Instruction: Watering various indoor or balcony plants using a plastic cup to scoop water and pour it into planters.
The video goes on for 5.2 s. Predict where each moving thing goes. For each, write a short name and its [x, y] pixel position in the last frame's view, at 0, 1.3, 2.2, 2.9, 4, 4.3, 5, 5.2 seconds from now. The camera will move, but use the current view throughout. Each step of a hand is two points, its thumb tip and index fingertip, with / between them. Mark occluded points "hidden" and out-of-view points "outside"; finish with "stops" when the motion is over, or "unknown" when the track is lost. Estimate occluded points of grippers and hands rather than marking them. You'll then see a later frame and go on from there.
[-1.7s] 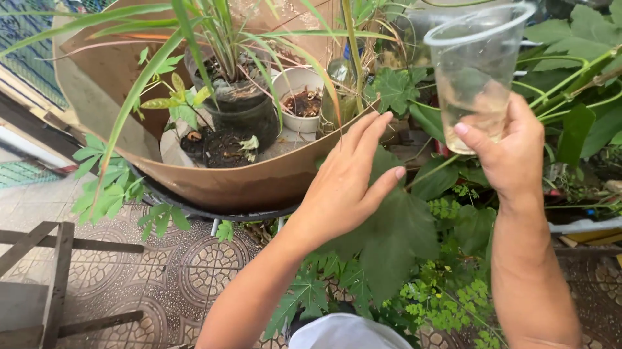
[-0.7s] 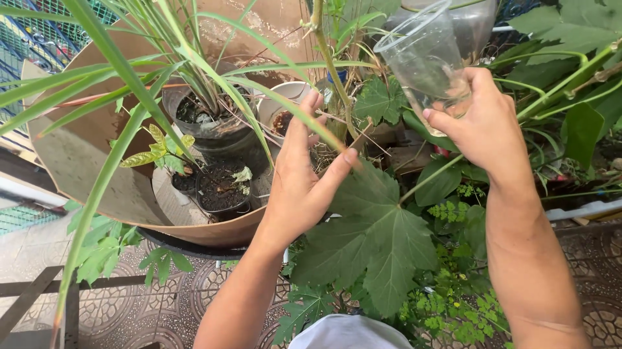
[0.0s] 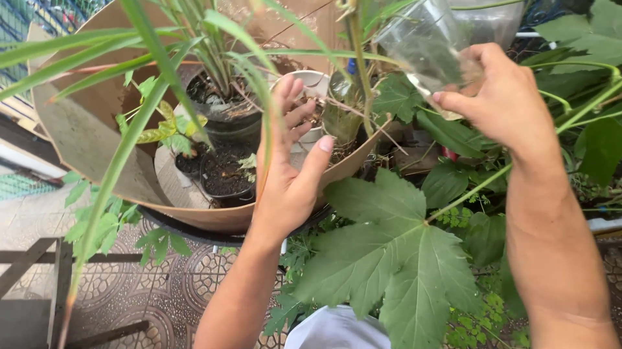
clear plastic cup: [428, 53] [440, 39] [439, 36] [440, 34] [444, 54] [481, 63] [558, 142] [559, 160]
left hand: [328, 142]/[283, 83] [330, 154]/[274, 93] [327, 153]/[272, 93] [328, 156]/[274, 91] [328, 156]/[279, 93] [319, 153]/[266, 90] [328, 157]/[274, 96] [329, 165]/[277, 104]
right hand: [437, 100]/[467, 56] [453, 80]/[477, 30] [455, 76]/[478, 22] [459, 72]/[483, 15] [455, 96]/[471, 55] [475, 115]/[496, 73] [519, 203]/[539, 160] [521, 220]/[536, 171]

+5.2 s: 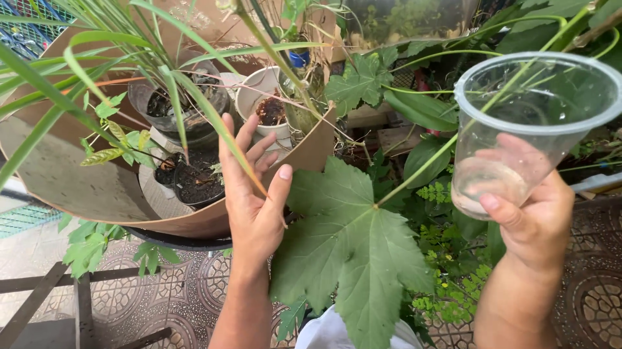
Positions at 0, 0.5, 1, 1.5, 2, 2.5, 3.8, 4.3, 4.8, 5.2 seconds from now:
clear plastic cup: [520, 131] [521, 138] [510, 150] [500, 225] [481, 319] [428, 342] [315, 346] outside [16, 298] outside
left hand: [288, 171]/[224, 118] [291, 197]/[225, 152] [293, 227]/[236, 182] [253, 272]/[214, 234] [235, 311]/[220, 272] [240, 326]/[230, 285] outside/[308, 331] outside [42, 332]/outside outside
right hand: [490, 198]/[502, 145] [492, 206]/[499, 153] [480, 220]/[483, 162] [470, 279]/[485, 230] outside/[501, 322] outside outside/[338, 337] outside outside/[72, 284] [26, 290]/[19, 229]

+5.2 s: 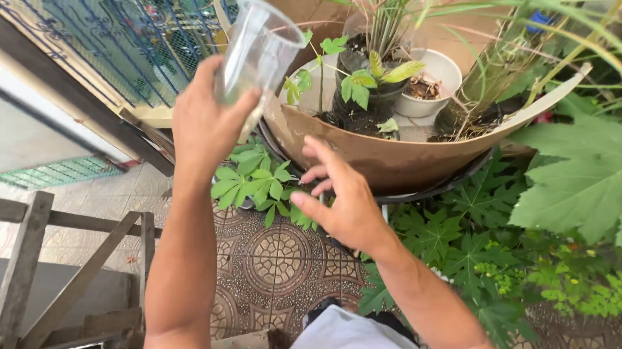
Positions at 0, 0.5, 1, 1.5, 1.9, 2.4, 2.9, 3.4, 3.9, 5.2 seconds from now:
clear plastic cup: [258, 60] [274, 25] [267, 58] [260, 95] [312, 272] outside outside outside outside outside
left hand: [258, 92]/[222, 59] [266, 47]/[238, 10] unknown
right hand: [297, 193]/[310, 132] [343, 116]/[358, 72] [371, 129]/[388, 91] [428, 186]/[435, 155] [483, 297]/[482, 267] outside/[452, 347] outside outside outside outside

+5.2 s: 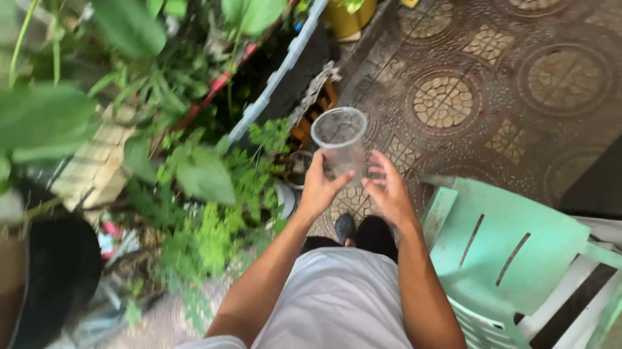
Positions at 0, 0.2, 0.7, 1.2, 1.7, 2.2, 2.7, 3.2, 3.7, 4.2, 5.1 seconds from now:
clear plastic cup: [341, 143] [361, 90] outside outside outside outside outside outside outside outside outside
left hand: [354, 175]/[337, 152] [373, 118]/[355, 98] outside outside outside outside outside outside outside outside outside
right hand: [364, 183]/[373, 153] [383, 117]/[395, 89] outside outside outside outside outside outside outside outside outside

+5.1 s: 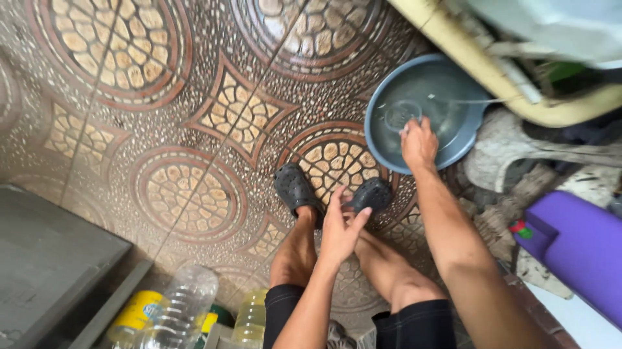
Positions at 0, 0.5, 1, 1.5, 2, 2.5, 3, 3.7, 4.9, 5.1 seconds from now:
clear plastic cup: [401, 117] [489, 156] hidden hidden hidden hidden hidden hidden hidden hidden
left hand: [368, 212]/[344, 185] [362, 279]/[334, 244] unknown
right hand: [404, 133]/[408, 127] [492, 194]/[504, 187] unknown

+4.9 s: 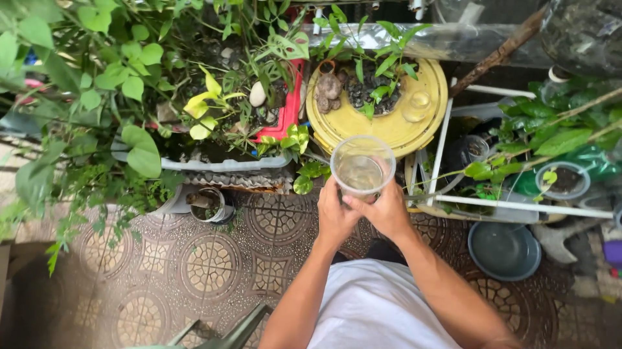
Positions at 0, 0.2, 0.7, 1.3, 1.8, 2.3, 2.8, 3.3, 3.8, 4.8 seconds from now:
clear plastic cup: [363, 171] [362, 164] [371, 154] [374, 143] [361, 133] [356, 126] [351, 114] [357, 44] outside outside
left hand: [371, 198]/[343, 168] [359, 199]/[338, 159] [345, 198]/[330, 159] [347, 189]/[334, 151] [349, 186]/[331, 138] [349, 175]/[332, 127] [354, 162]/[331, 110] [373, 99]/[342, 48] [373, 4]/outside outside
right hand: [345, 199]/[372, 157] [339, 186]/[369, 149] [343, 172]/[380, 142] [345, 163]/[386, 133] [333, 154]/[382, 122] [327, 149]/[368, 115] [322, 141]/[367, 106] [364, 104]/[406, 56] [394, 67]/[427, 31] outside

